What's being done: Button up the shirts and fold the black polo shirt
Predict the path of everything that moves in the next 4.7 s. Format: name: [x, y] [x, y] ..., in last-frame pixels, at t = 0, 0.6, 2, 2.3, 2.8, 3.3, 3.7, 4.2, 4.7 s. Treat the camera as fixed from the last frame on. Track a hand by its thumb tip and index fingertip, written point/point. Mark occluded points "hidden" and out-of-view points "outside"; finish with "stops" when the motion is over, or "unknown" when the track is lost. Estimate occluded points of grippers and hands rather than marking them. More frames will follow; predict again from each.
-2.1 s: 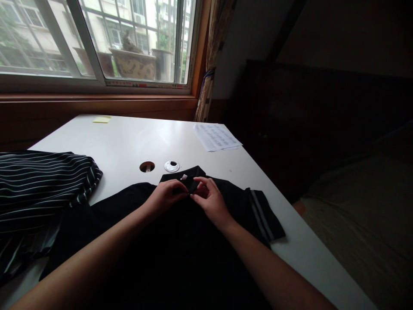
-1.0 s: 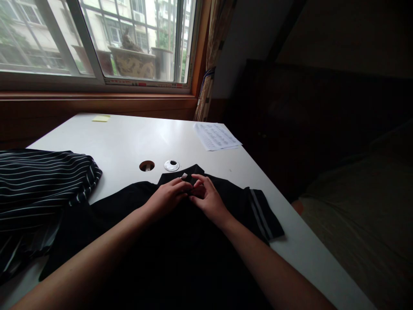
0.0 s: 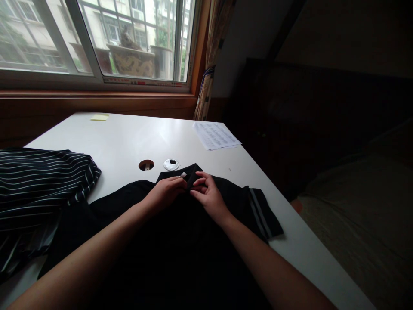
left hand: [183, 189]/[186, 190] [184, 187]/[183, 183] [186, 193]/[187, 189] [187, 193]/[186, 188] [187, 197]/[188, 193] [187, 199]/[188, 195] [188, 198]/[189, 195] stops
right hand: [192, 192]/[197, 174] [191, 191]/[190, 188] [196, 187]/[194, 186] [194, 190]/[193, 187] [198, 194]/[195, 194] [198, 192]/[194, 190] [203, 188]/[200, 177] [203, 192]/[200, 174] [199, 194]/[192, 179]

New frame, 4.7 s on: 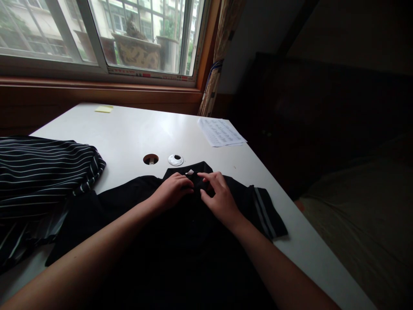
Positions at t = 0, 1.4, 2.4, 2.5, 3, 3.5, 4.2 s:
left hand: [193, 191]/[194, 189] [191, 190]/[192, 187] [191, 189]/[192, 184] [191, 190]/[194, 179] [192, 189]/[198, 183] [190, 190]/[194, 185] [190, 187]/[194, 186]

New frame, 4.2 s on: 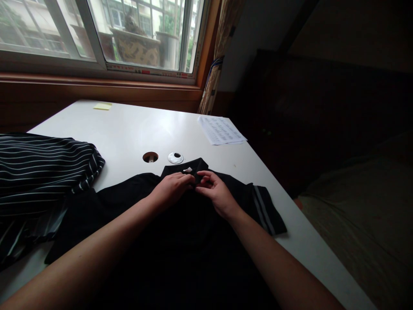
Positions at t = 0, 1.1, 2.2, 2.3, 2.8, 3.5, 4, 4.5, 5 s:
left hand: [190, 185]/[194, 184] [189, 187]/[192, 184] [193, 190]/[196, 189] [193, 190]/[196, 188] [195, 190]/[195, 186] [192, 184]/[192, 180] [189, 178]/[189, 175] stops
right hand: [197, 190]/[199, 174] [198, 186]/[196, 185] [200, 191]/[199, 191] [199, 190]/[198, 190] [199, 188]/[198, 189] [198, 186]/[198, 187] [201, 184]/[200, 183] [204, 184]/[201, 178] [199, 190]/[191, 182]

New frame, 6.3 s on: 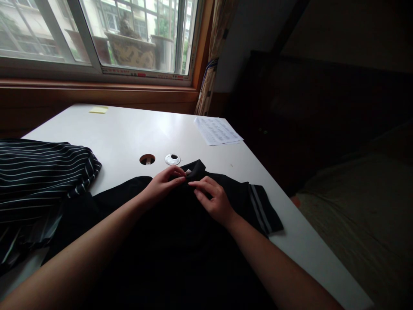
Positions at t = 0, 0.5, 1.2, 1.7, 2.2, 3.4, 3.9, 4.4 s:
black polo shirt: [181, 248] [181, 248] [182, 247] [181, 248] [180, 248] [182, 245] [181, 240] [185, 238]
left hand: [185, 179]/[186, 177] [184, 175]/[185, 176] [166, 176]/[164, 171] [156, 163]/[157, 162] [176, 186]/[177, 167] [132, 178]/[134, 167] unknown
right hand: [197, 192]/[189, 185] [199, 188]/[192, 179] [201, 185]/[197, 174] [193, 195]/[188, 180] [196, 190]/[195, 175] [245, 188]/[244, 179] [267, 186]/[276, 187] [262, 182]/[263, 178]

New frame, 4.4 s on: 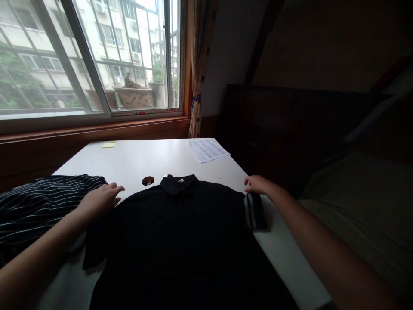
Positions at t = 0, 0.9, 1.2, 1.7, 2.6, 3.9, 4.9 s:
black polo shirt: [181, 244] [178, 236] [178, 238] [180, 242] [177, 232] [169, 217] [175, 229]
left hand: [122, 197]/[127, 191] [157, 192]/[155, 180] [143, 196]/[144, 184] [149, 199]/[151, 195] [141, 183]/[138, 178] [138, 171]/[141, 167] [111, 287]/[125, 266]
right hand: [243, 190]/[244, 187] [189, 186]/[191, 177] [199, 190]/[197, 180] [215, 188]/[210, 183] [190, 180]/[191, 173] [185, 172]/[186, 166] [232, 213]/[232, 200]

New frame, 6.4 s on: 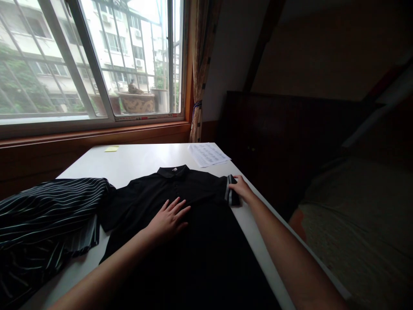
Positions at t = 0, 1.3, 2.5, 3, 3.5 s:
black polo shirt: [179, 231] [179, 226] [178, 228] [178, 233] [180, 254]
left hand: [187, 225]/[191, 208] [173, 191]/[173, 181] [159, 239]/[170, 221] [142, 254]/[152, 254] unknown
right hand: [230, 186]/[233, 177] [227, 180]/[226, 175] [210, 236]/[204, 218] [216, 239]/[214, 241] [227, 270]/[226, 273]

